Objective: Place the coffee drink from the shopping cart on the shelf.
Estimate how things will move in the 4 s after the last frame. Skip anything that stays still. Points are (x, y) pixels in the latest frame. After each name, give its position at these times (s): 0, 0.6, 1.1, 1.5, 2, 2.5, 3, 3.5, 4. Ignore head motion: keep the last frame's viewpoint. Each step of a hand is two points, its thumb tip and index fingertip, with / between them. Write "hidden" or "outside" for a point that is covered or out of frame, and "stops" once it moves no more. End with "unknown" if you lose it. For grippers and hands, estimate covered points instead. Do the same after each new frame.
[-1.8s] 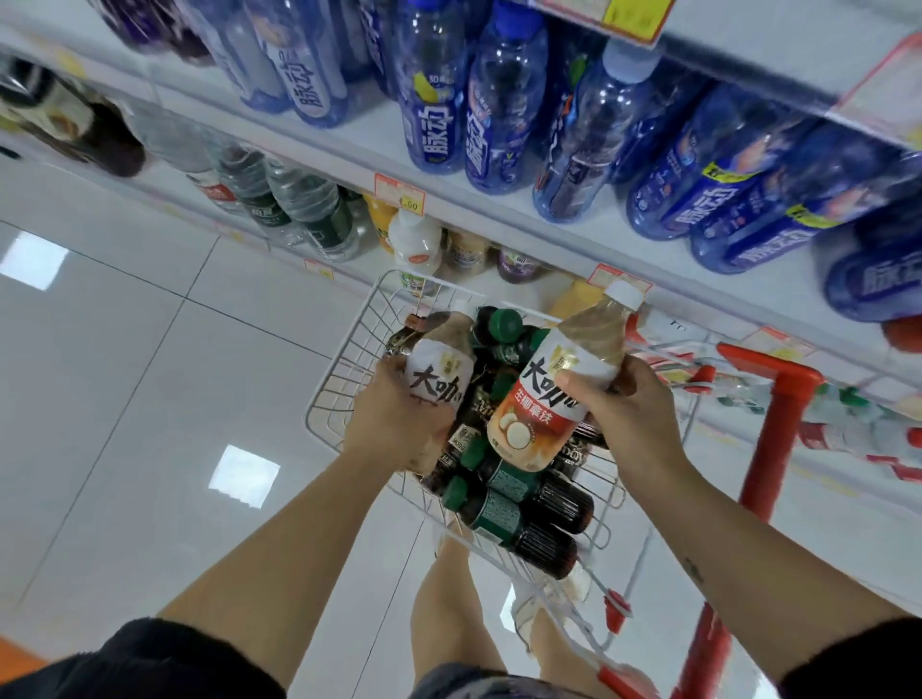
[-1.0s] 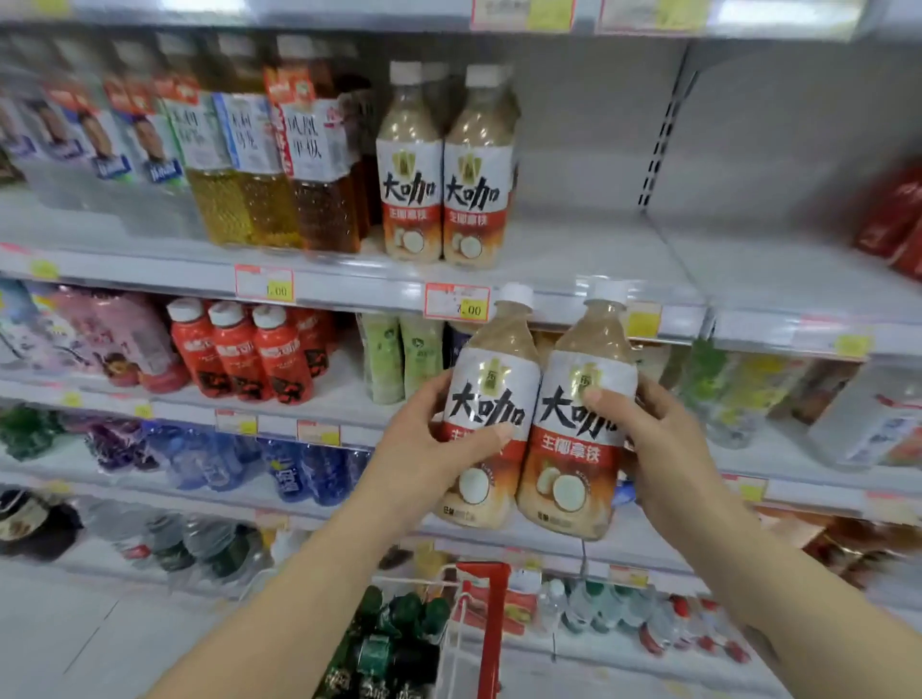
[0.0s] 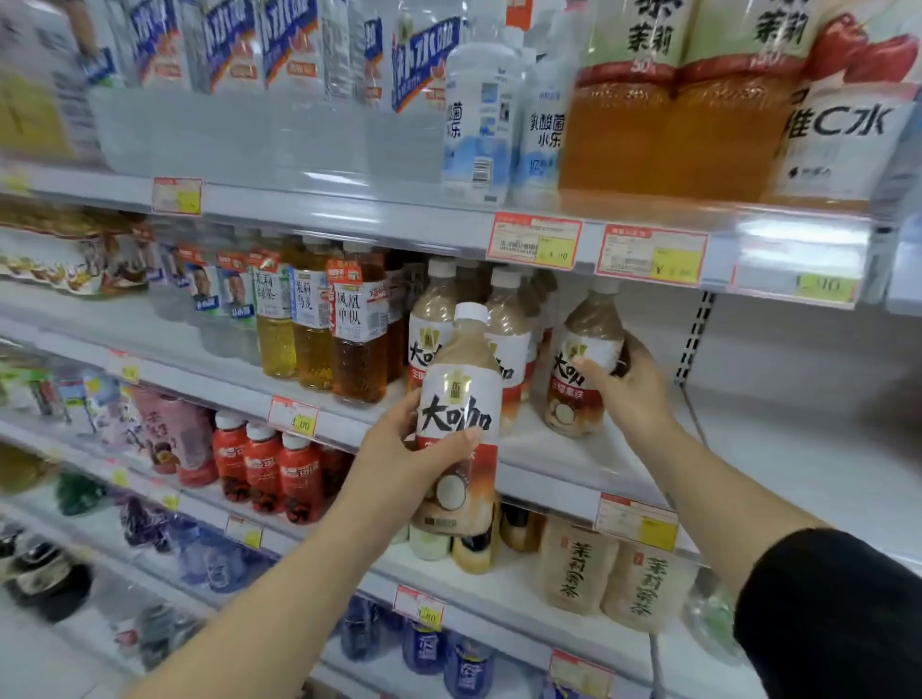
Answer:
coconut latte bottle with white cap: (585, 360) (577, 339) (573, 332) (573, 332) (573, 332) hidden hidden hidden hidden
coconut latte bottle with white cap: (458, 422) (460, 407) (473, 410) (588, 406) (598, 368) (573, 352) (572, 338) stops
left hand: (478, 432)/(455, 393) (480, 420)/(441, 367) (495, 427)/(461, 371) (614, 445)/(570, 375) (486, 443)/(491, 423) (478, 454)/(486, 431) (463, 453)/(476, 431) outside outside
right hand: (574, 354)/(601, 325) (561, 361)/(589, 339) (573, 352)/(618, 330) (582, 481)/(591, 390) (582, 409)/(611, 346) (555, 386)/(581, 345) (566, 394)/(591, 348) outside outside

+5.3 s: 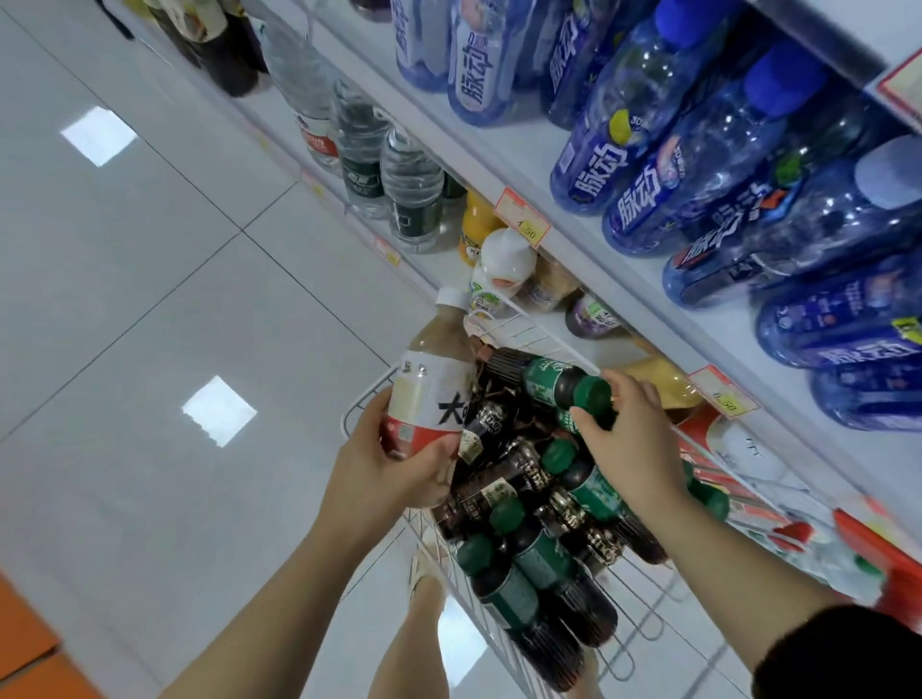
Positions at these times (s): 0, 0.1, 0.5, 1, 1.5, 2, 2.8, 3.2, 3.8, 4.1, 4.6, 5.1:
coconut latte bottle with white cap: (432, 392) (425, 391) (521, 395) hidden hidden hidden hidden hidden hidden hidden hidden hidden
green Starbucks Americano bottle: (547, 380) (547, 381) (647, 421) hidden hidden hidden hidden hidden hidden hidden hidden hidden
left hand: (458, 448)/(415, 382) (456, 444)/(413, 383) (574, 474)/(495, 372) unknown
right hand: (574, 406)/(601, 369) (567, 401)/(595, 368) (667, 412)/(710, 380) unknown

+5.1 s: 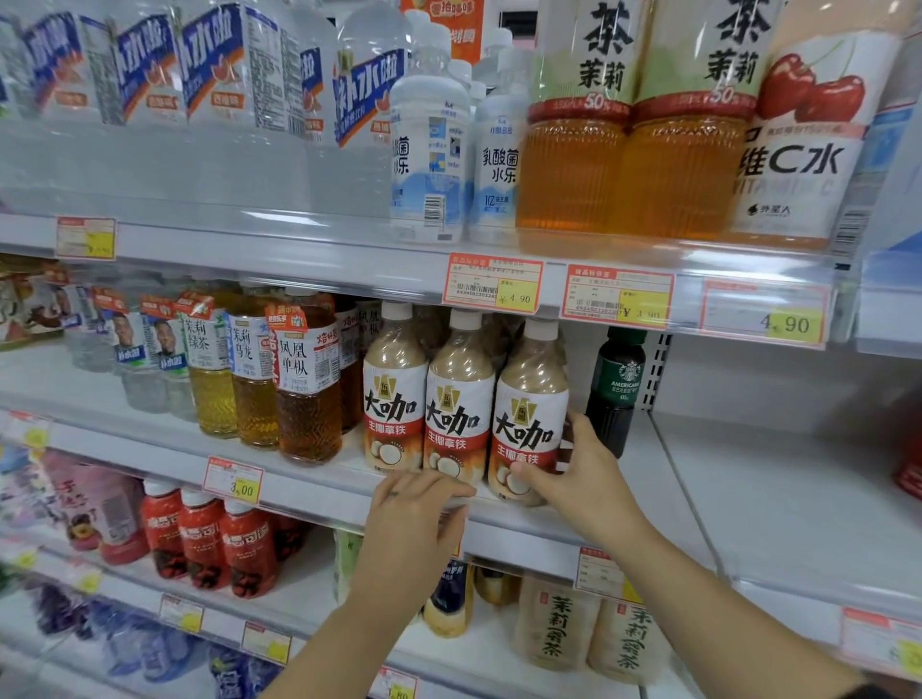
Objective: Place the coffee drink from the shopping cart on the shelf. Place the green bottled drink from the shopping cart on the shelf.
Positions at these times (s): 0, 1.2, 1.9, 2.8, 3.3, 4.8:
left hand: (463, 518)/(473, 496) (461, 514)/(472, 496) (441, 546)/(455, 526) outside outside outside
right hand: (511, 466)/(545, 406) (588, 443)/(618, 414) (603, 474)/(611, 436) outside outside outside

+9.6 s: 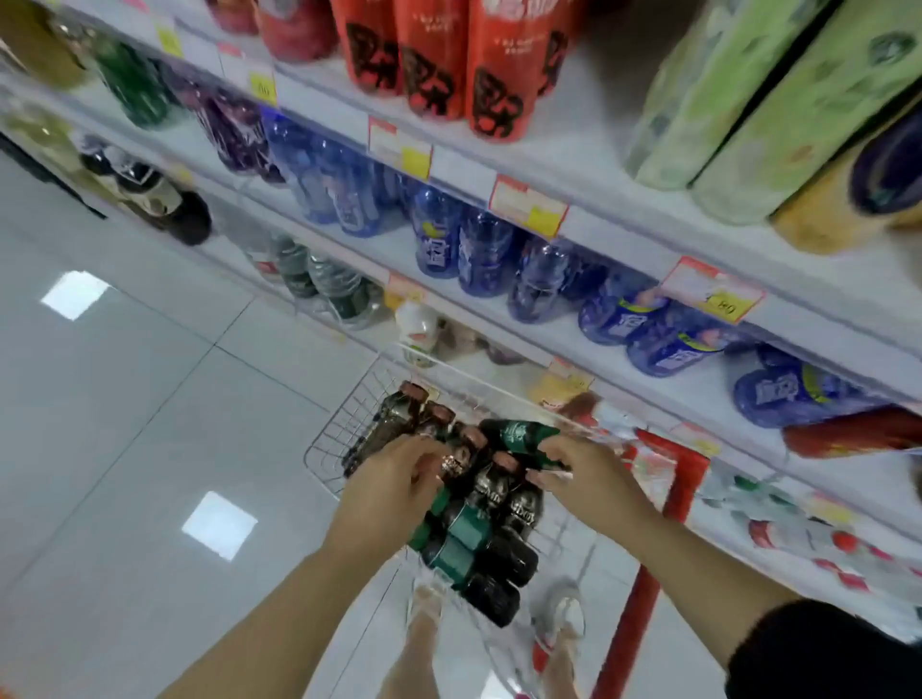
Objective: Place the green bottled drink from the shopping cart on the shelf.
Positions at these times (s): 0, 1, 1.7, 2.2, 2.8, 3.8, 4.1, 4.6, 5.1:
green Starbucks Americano bottle: (524, 440) (504, 436) (420, 453) (457, 422) hidden hidden hidden hidden hidden
green Starbucks Americano bottle: hidden hidden (538, 454) (578, 439) hidden hidden hidden hidden hidden
left hand: (436, 464)/(452, 451) (505, 475)/(507, 409) (435, 480)/(417, 436) (478, 461)/(454, 397) unknown
right hand: (536, 471)/(534, 441) (520, 440)/(525, 384) (565, 468)/(572, 435) (602, 418)/(616, 391) unknown

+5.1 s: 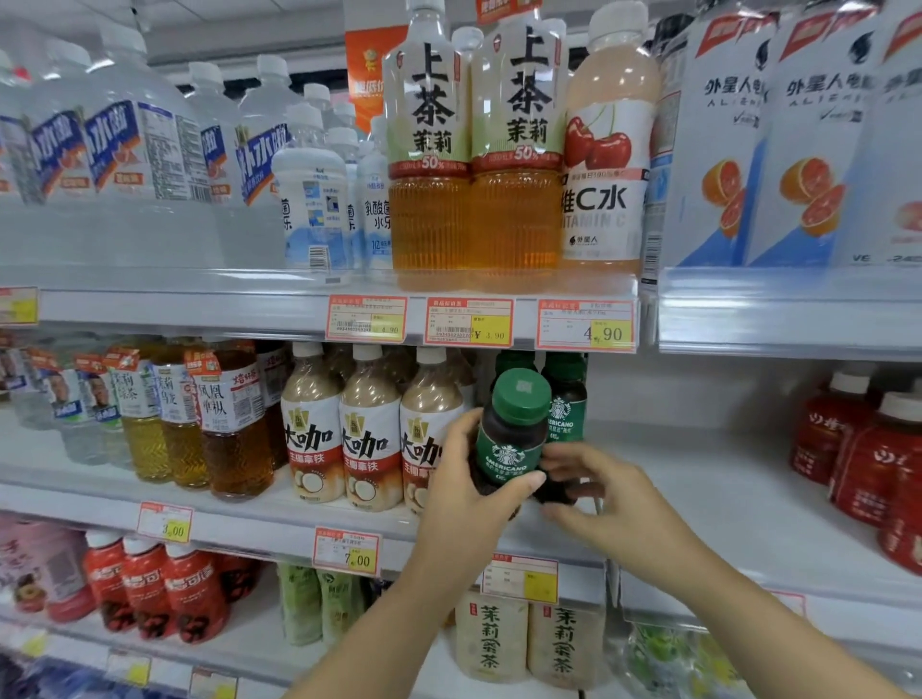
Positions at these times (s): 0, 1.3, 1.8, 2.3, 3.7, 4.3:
left hand: (538, 480)/(507, 410) (498, 495)/(484, 425) outside outside outside outside
right hand: (541, 510)/(531, 452) (515, 497)/(534, 456) outside outside outside outside

